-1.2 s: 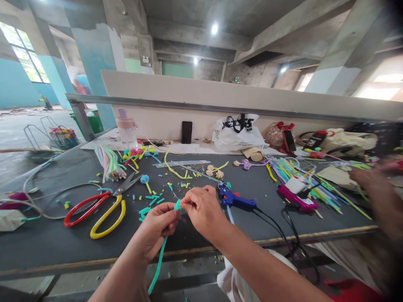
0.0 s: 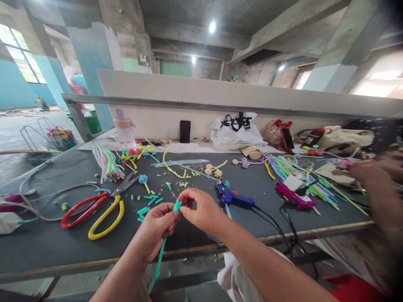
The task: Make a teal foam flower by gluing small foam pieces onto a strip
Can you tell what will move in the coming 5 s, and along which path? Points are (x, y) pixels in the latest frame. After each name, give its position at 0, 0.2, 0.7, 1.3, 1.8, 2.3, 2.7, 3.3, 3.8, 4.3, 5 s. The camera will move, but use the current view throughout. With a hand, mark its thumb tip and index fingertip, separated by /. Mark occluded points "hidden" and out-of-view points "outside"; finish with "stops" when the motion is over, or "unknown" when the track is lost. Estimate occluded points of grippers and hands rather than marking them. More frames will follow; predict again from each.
teal foam strip with flower head: (164, 241) (164, 241) (164, 241) (165, 242) (166, 239) (167, 238) (166, 239) (165, 242) (164, 237) (165, 226) (173, 231)
left hand: (183, 210)/(181, 214) (183, 212)/(180, 216) (181, 212)/(181, 214) (183, 212)/(179, 219) (175, 210)/(182, 215) (179, 210)/(184, 213) (179, 209)/(181, 215) (180, 211)/(179, 216) (168, 207)/(172, 195) (165, 204)/(167, 188) (176, 208)/(177, 204)
right hand: (185, 209)/(180, 206) (184, 209)/(180, 207) (186, 209)/(182, 207) (184, 209)/(181, 207) (188, 208)/(184, 206) (185, 207)/(181, 199) (182, 207)/(183, 210) (189, 191)/(189, 194) (196, 199)/(198, 203) (211, 192)/(203, 190) (246, 207)/(231, 190)

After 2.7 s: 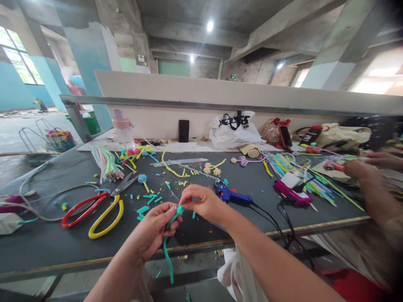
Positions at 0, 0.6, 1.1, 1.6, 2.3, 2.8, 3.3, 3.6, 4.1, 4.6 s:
teal foam strip with flower head: (166, 237) (164, 239) (164, 234) (165, 224) (172, 228) stops
blue hot glue gun: (229, 195) (229, 195) (229, 195) (229, 195) (226, 193) (216, 195) (201, 210) stops
left hand: (178, 207)/(180, 213) (179, 209)/(178, 214) (167, 206)/(170, 193) (164, 203)/(166, 187) (175, 206)/(176, 202) (174, 205)/(174, 202) stops
right hand: (181, 205)/(182, 207) (188, 189)/(188, 192) (195, 197)/(197, 201) (210, 190)/(202, 188) (244, 205)/(230, 188) (208, 204)/(208, 202) (193, 221)/(201, 222) (192, 222)/(201, 224) (191, 226)/(204, 229) (192, 224)/(203, 227)

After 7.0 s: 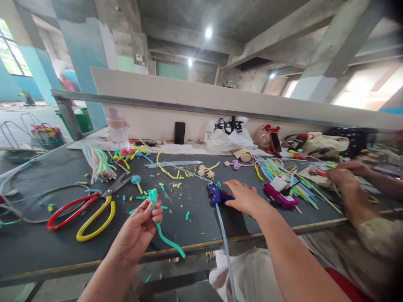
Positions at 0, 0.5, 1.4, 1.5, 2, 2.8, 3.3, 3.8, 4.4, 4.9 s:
teal foam strip with flower head: (158, 226) (160, 228) (162, 233) (162, 234) (162, 235) (160, 239) stops
left hand: (155, 206)/(155, 200) (157, 208)/(158, 201) (170, 211)/(172, 206) (170, 211)/(172, 206) (172, 211)/(175, 209) (179, 211)/(178, 211) (177, 210)/(174, 214) (177, 211)/(173, 214) (170, 207)/(175, 210) (176, 212)/(173, 215)
right hand: (226, 200)/(222, 185) (166, 207)/(165, 206) (179, 206)/(175, 210) (179, 206)/(176, 208) (179, 207)/(177, 206) (182, 208)/(176, 205) (180, 201)/(178, 198) (178, 210)/(173, 206) stops

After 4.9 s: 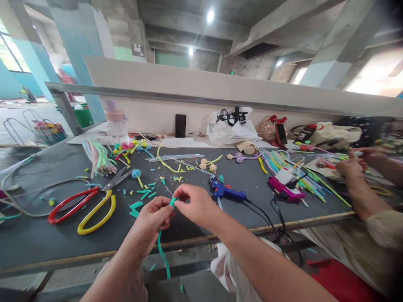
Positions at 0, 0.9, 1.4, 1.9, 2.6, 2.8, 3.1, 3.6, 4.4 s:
teal foam strip with flower head: (159, 235) (159, 232) (159, 235) (165, 220) (162, 231) (162, 228) (164, 228) (161, 233) (162, 223)
left hand: (176, 206)/(174, 209) (173, 205)/(172, 206) (175, 207)/(172, 212) (177, 214)/(177, 204) (170, 187)/(180, 197) (173, 183)/(185, 192) (175, 180)/(185, 184) (177, 179)/(179, 181) unknown
right hand: (178, 204)/(175, 202) (179, 195)/(174, 192) (177, 205)/(173, 202) (177, 212)/(175, 197) (195, 188)/(192, 184) (195, 188)/(193, 184) (187, 191)/(186, 187) (180, 200)/(182, 195) (184, 193)/(182, 193)

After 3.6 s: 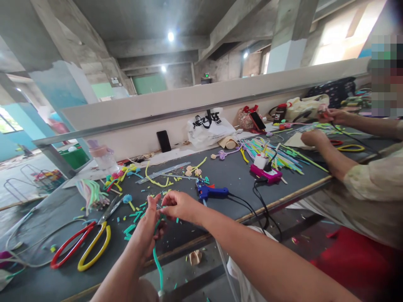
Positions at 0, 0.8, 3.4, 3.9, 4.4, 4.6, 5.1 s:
teal foam strip with flower head: (154, 248) (156, 238) (147, 258) stops
right hand: (162, 212)/(163, 207) (167, 205)/(166, 205) unknown

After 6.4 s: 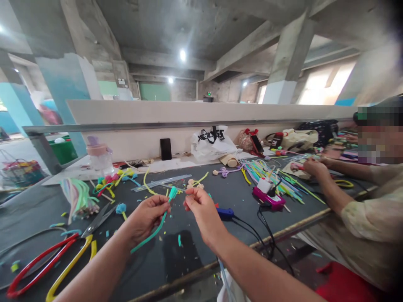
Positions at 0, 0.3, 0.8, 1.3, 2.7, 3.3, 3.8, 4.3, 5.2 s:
teal foam strip with flower head: (160, 226) (172, 218) (175, 221) (175, 223) (175, 218) (176, 217) (177, 227) (181, 227) (181, 223)
left hand: (173, 204)/(170, 208) (176, 198)/(175, 203) (179, 204)/(175, 211) (180, 205)/(176, 213) (175, 204)/(172, 205) (175, 204)/(174, 203) (176, 203)/(176, 201) stops
right hand: (186, 199)/(186, 194) (178, 196)/(176, 192) (179, 200)/(175, 198) (176, 203)/(176, 207) (177, 205)/(179, 211) (177, 207)/(177, 211) (175, 203)/(173, 210) (174, 206)/(174, 211) (176, 205)/(175, 208)

